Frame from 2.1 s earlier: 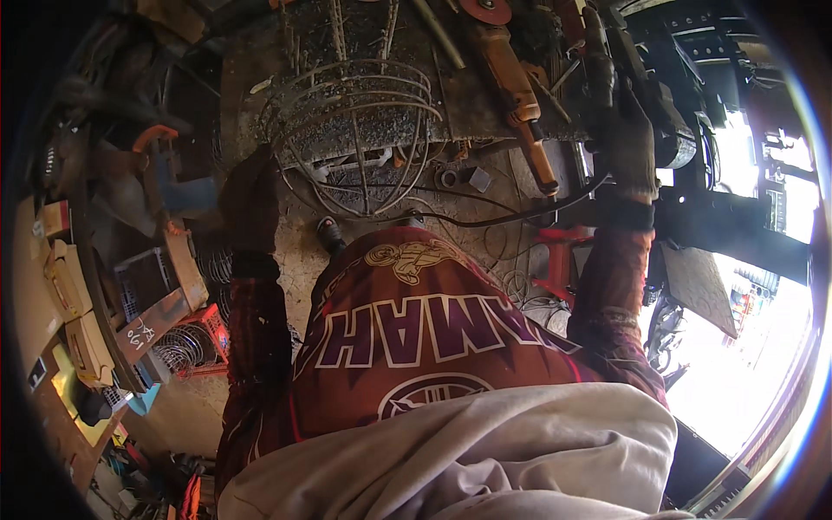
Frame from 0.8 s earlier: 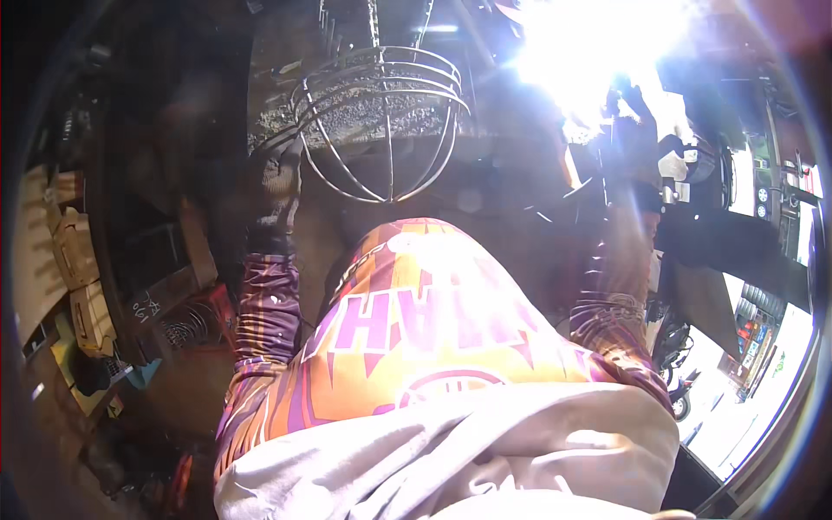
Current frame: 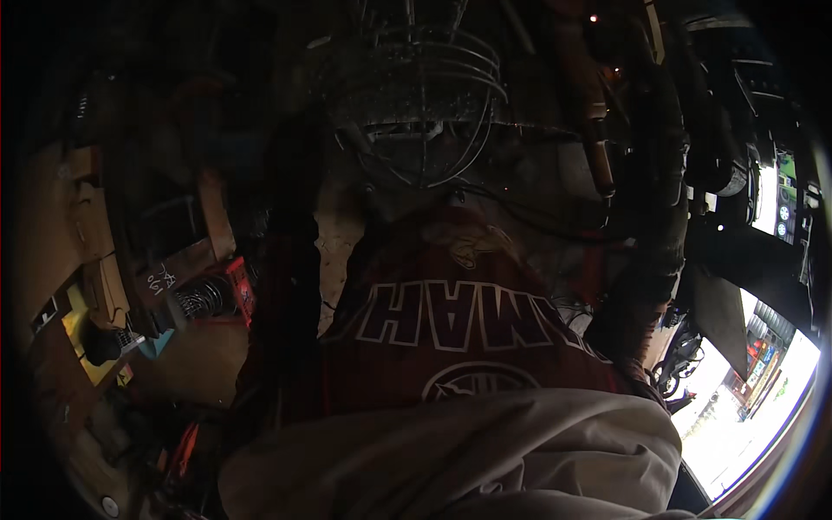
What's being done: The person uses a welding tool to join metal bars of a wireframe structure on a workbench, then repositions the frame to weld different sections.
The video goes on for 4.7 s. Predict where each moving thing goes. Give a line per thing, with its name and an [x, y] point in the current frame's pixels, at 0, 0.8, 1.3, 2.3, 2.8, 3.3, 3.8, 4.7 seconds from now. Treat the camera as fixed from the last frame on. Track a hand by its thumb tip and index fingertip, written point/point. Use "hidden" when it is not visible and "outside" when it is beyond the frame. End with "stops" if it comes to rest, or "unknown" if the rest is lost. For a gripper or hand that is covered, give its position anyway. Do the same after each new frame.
welding electrode holder: [657, 104] [558, 111] [553, 108] [564, 107] [561, 98] [552, 107] [553, 110] [538, 113]
right hand: [639, 169]/[638, 144] [582, 192]/[567, 131] [580, 194]/[566, 128] [567, 171]/[565, 126] [576, 190]/[574, 134] [575, 196]/[565, 131] [577, 179]/[562, 130] [554, 181]/[555, 127]

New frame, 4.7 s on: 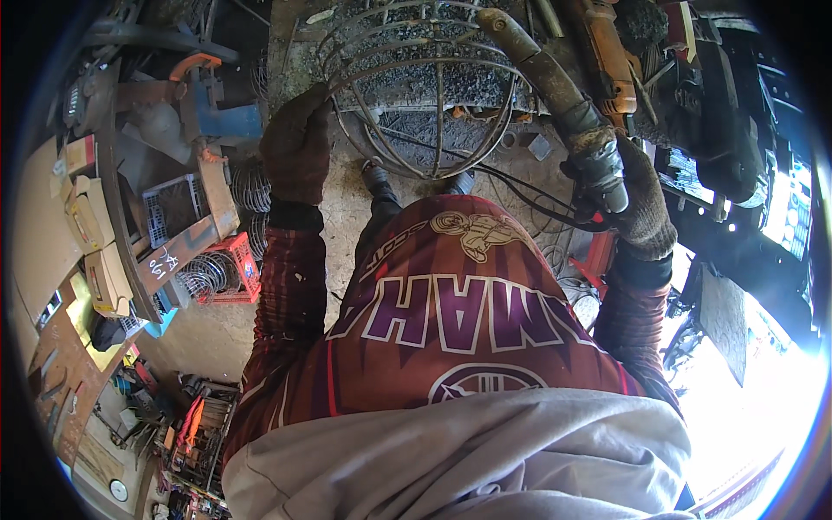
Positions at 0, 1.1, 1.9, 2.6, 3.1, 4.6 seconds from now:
welding electrode holder: [567, 104] [537, 107] [553, 123] [543, 107] hidden [543, 108]
welding electrode stub: hidden [459, 55] hidden hidden hidden [481, 52]
right hand: [579, 182]/[583, 120] [568, 153]/[569, 107] [566, 170]/[568, 120] [570, 175]/[572, 106] [583, 164]/[573, 121] [581, 163]/[572, 115]

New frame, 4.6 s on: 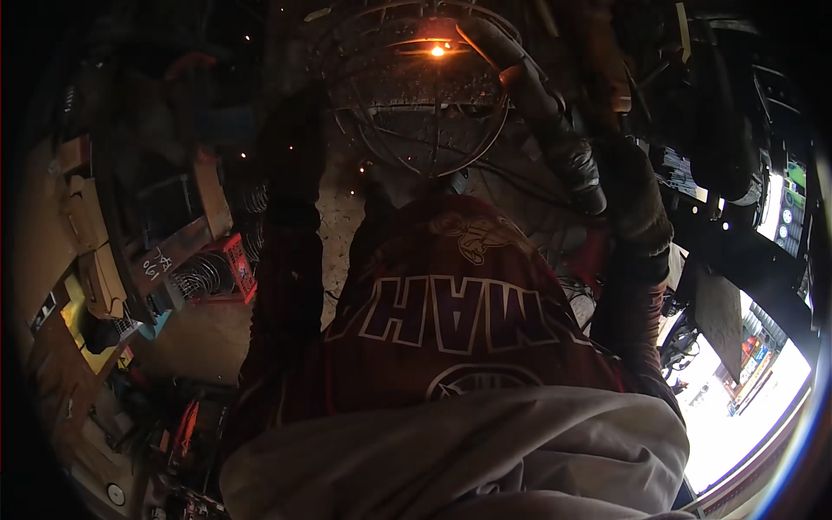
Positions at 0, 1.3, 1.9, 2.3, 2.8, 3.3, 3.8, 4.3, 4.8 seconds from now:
welding electrode holder: [537, 107] [531, 110] [554, 101] [534, 106] [525, 114] [535, 125] [594, 91] [607, 94] [610, 124]
domed wire frame: [422, 82] [420, 81] [423, 80] [423, 79] [421, 84] [420, 87] [422, 75] [413, 75] [452, 71]
welding electrode stub: [476, 51] [468, 65] [489, 34] [471, 52] [488, 40] [504, 29] [519, 19] [548, 39] [562, 71]
left hand: [315, 111]/[318, 91] [316, 106]/[317, 87] [315, 105]/[321, 84] [315, 106]/[319, 86] [320, 106]/[317, 87] [319, 104]/[318, 83] [313, 109]/[310, 87] [310, 104]/[301, 81] [619, 264]/[613, 239]
right hand: [575, 161]/[566, 113] [572, 172]/[562, 129] [585, 169]/[576, 106] [571, 157]/[562, 106] [556, 157]/[556, 102] [575, 160]/[564, 115] [587, 166]/[587, 124] [592, 172]/[581, 142] [590, 175]/[587, 127]

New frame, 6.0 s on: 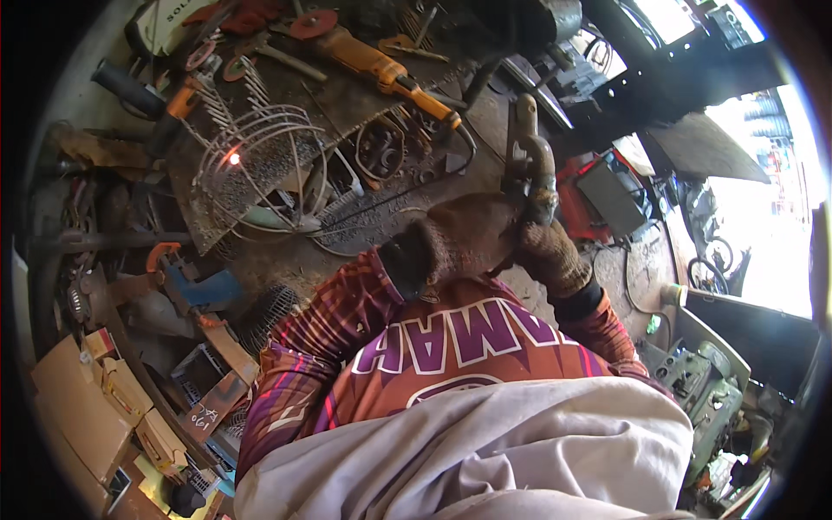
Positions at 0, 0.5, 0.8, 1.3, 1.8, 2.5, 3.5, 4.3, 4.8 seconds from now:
welding electrode holder: [537, 156] [564, 140] [569, 148] [551, 194] [552, 178] [569, 114] [509, 192] [502, 182] [522, 184]
welding electrode: hidden hidden hidden hidden hidden [533, 18] [447, 154] [450, 132] [503, 105]
left hand: [523, 236]/[527, 225] [471, 143]/[471, 141] [443, 33]/[439, 28] [439, 11]/[434, 9] outside [528, 26]/[522, 20] [436, 170]/[442, 139] [442, 146]/[444, 121] [485, 129]/[501, 94]
right hand: [522, 238]/[501, 216] [552, 168]/[559, 160] [560, 166]/[561, 164] [540, 208]/[543, 213] [541, 193]/[546, 196] [557, 180]/[553, 148] [505, 281]/[501, 201] [501, 267]/[498, 194] [538, 215]/[506, 175]

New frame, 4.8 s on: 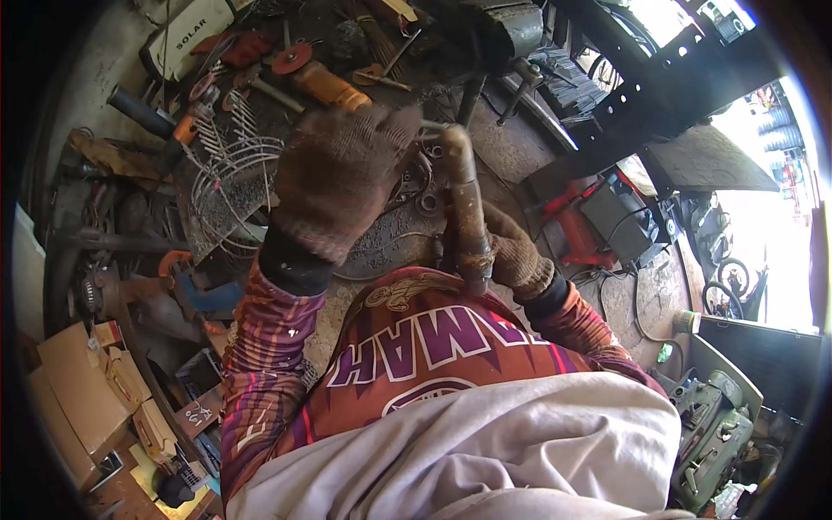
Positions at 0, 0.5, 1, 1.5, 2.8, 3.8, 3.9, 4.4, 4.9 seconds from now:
welding electrode holder: [467, 205] [589, 28] [559, 63] [557, 67] [550, 65] [523, 52] stops
short steel rod: hidden hidden hidden hidden hidden [278, 204] [278, 204] [277, 200] [248, 204]
left hand: [400, 152]/[409, 116] [391, 190]/[388, 163] [366, 217]/[353, 206] [324, 167]/[310, 162] [331, 164]/[314, 176] [315, 251]/[321, 244] [321, 254]/[327, 250] [292, 249]/[277, 229] [248, 251]/[239, 238]
right hand: [478, 236]/[455, 197] [568, 36]/[579, 33] [553, 66]/[555, 61] [548, 83]/[554, 73] [555, 76]/[567, 75] [488, 87]/[493, 65] [399, 128]/[393, 103] [292, 186]/[295, 184] [340, 155]/[341, 108]

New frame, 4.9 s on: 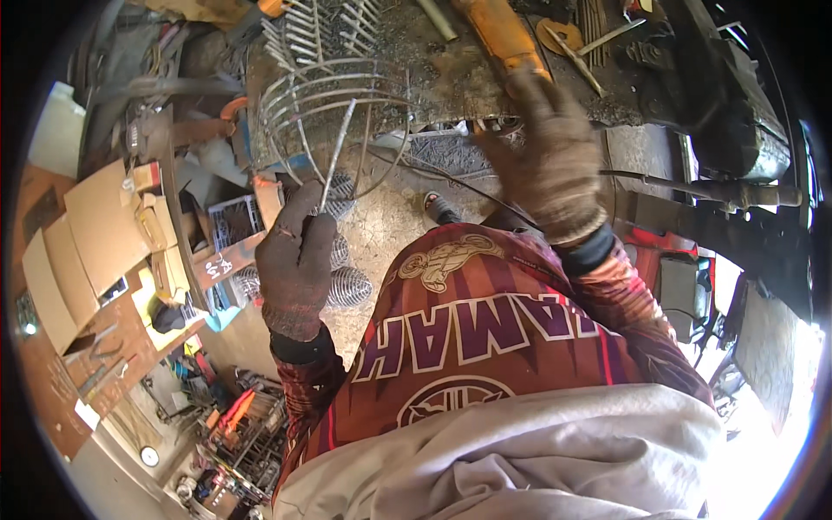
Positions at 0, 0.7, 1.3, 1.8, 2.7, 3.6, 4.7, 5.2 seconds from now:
large orange angle grinder: [510, 42] [515, 32] outside [504, 7] stops
short steel rod: [338, 149] [355, 128] [361, 130] [321, 151] [325, 123] [338, 112] [340, 119] [341, 121]
left hand: [321, 219]/[313, 189] [337, 199]/[328, 167] [343, 201]/[330, 172] [312, 219]/[300, 189] [327, 182]/[317, 154] [356, 176]/[339, 154] [350, 179]/[333, 165] [350, 176]/[335, 166]
right hand: [485, 139]/[515, 78] [518, 107]/[529, 114] [512, 45]/[541, 51] [421, 143]/[430, 94] [423, 150]/[418, 105] [427, 157]/[416, 108] [426, 157]/[419, 111] [431, 153]/[423, 109]

